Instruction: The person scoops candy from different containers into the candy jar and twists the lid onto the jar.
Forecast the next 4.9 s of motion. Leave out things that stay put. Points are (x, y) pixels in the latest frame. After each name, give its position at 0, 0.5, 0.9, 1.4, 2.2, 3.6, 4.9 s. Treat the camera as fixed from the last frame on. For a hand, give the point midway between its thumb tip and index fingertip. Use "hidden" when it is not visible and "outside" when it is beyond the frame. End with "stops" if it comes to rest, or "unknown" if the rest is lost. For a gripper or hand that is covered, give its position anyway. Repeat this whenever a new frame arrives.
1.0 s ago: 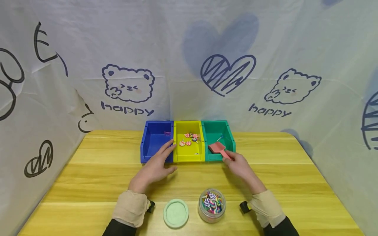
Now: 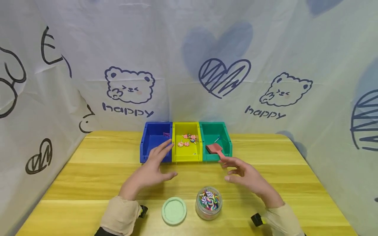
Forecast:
pale green round jar lid: (174, 210) (174, 210) (175, 211) (176, 211) (192, 191) (208, 198) (206, 196)
left hand: (175, 157) (182, 187) (180, 207) (181, 210) (195, 189) (212, 196) (205, 196)
right hand: (219, 165) (210, 192) (208, 196) (206, 195) (205, 194) (207, 195) (203, 197)

